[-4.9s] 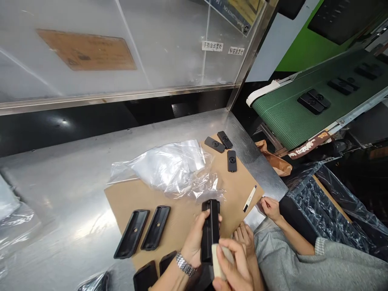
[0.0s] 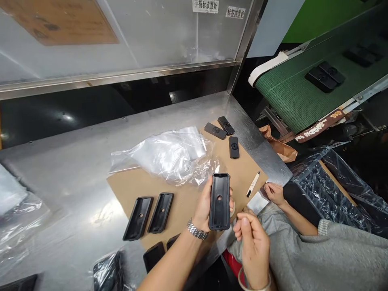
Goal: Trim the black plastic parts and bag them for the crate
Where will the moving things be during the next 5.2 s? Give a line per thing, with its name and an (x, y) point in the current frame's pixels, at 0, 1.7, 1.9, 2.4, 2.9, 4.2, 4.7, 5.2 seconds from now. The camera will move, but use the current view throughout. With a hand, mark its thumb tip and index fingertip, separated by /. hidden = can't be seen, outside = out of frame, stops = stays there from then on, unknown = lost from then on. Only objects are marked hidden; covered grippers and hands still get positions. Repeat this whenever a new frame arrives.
black plastic shell: (220, 201) (224, 205) (225, 204) (232, 206) (242, 207) (247, 207) (239, 209) (223, 208)
left hand: (213, 177)/(232, 182) (215, 184)/(235, 191) (216, 184)/(235, 192) (224, 187)/(238, 192) (242, 201)/(241, 191) (241, 220)/(246, 202) (235, 207)/(238, 201) (219, 197)/(231, 201)
right hand: (243, 224)/(238, 218) (223, 242)/(227, 214) (231, 238)/(232, 216) (242, 237)/(250, 218) (245, 216)/(241, 206) (245, 214)/(246, 201) (236, 218)/(240, 205) (243, 196)/(241, 189)

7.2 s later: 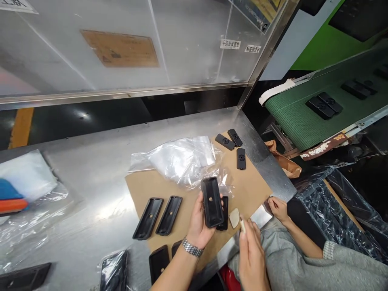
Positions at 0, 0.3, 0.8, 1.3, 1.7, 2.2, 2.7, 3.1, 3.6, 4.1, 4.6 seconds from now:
black plastic shell: (212, 201) (213, 204) (213, 205) (211, 204) (210, 205) (210, 206) (209, 208) (211, 210) (212, 213) (211, 216) (204, 212)
cream utility knife: hidden (233, 238) (231, 240) (229, 238) (227, 238) (227, 241) (226, 242) (227, 244) (220, 250) (216, 255) (223, 259)
left hand: (205, 193)/(217, 193) (206, 194)/(219, 195) (207, 195)/(220, 196) (204, 194)/(218, 196) (203, 195)/(217, 196) (203, 197)/(217, 198) (203, 197)/(215, 198) (207, 197)/(218, 199) (209, 197)/(218, 204) (209, 200)/(218, 207) (199, 198)/(212, 204)

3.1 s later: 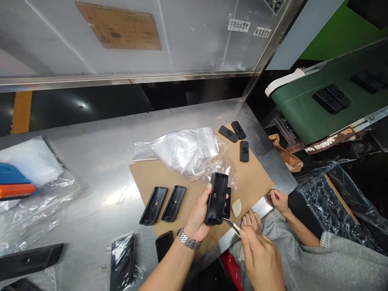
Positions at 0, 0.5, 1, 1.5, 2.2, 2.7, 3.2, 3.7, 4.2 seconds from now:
black plastic shell: (217, 199) (218, 201) (217, 204) (210, 200) (201, 204) (199, 206) (198, 208) (196, 206) (182, 209)
cream utility knife: (236, 230) (231, 234) (228, 237) (235, 239) (213, 247) (210, 251) (209, 252) (209, 253) (203, 250)
left hand: (213, 186)/(223, 189) (215, 186)/(224, 194) (215, 189)/(223, 196) (205, 187)/(218, 193) (187, 194)/(210, 193) (184, 197)/(208, 195) (181, 201)/(207, 194) (177, 203)/(204, 195) (156, 215)/(187, 196)
right hand: (242, 237)/(234, 231) (238, 239)/(237, 245) (236, 245)/(236, 251) (238, 237)/(234, 254) (212, 256)/(208, 273) (210, 258)/(205, 276) (208, 260)/(204, 283) (207, 259)/(197, 267) (242, 216)/(232, 208)

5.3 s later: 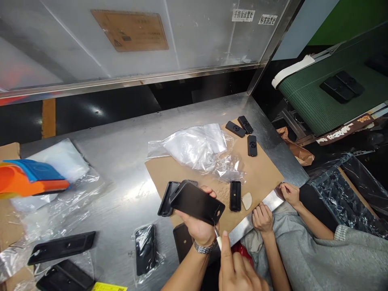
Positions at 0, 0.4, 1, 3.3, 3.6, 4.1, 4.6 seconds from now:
black plastic shell: (198, 203) (198, 204) (210, 195) (211, 237) (206, 244) (218, 222) (217, 222)
cream utility knife: (219, 240) (220, 241) (237, 215) (261, 178) stops
left hand: (176, 210)/(201, 191) (176, 213)/(200, 192) (199, 186)/(214, 186) (196, 234)/(201, 221) (192, 246)/(197, 228) (182, 251)/(173, 239) (180, 253)/(177, 240)
right hand: (256, 211)/(245, 206) (263, 203)/(249, 202) (239, 221)/(235, 209) unknown

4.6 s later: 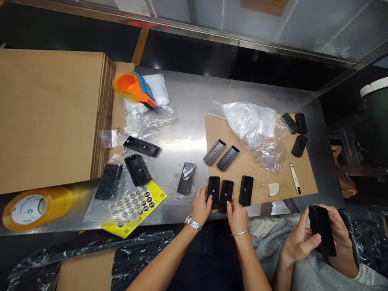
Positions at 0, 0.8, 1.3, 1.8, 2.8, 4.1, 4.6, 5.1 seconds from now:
black plastic shell: (246, 191) (244, 192) (247, 192) (247, 192) (247, 192) (247, 192) (247, 191) (245, 200)
small clear plastic bag: hidden hidden (268, 154) (267, 150) (291, 157) (234, 201) (225, 189) (227, 178)
left hand: (210, 196)/(210, 186) (206, 195)/(208, 189) (224, 167)/(223, 164) (261, 141)/(257, 144) (280, 144)/(279, 155) (225, 203)/(230, 198) (221, 184)/(221, 180) (223, 184)/(226, 181)
right hand: (294, 224)/(300, 210) (249, 174)/(247, 175) (263, 135)/(265, 133) (268, 135)/(269, 136) (364, 190)/(340, 175) (233, 218)/(232, 221) (249, 201)/(250, 204) (251, 214)/(250, 213)

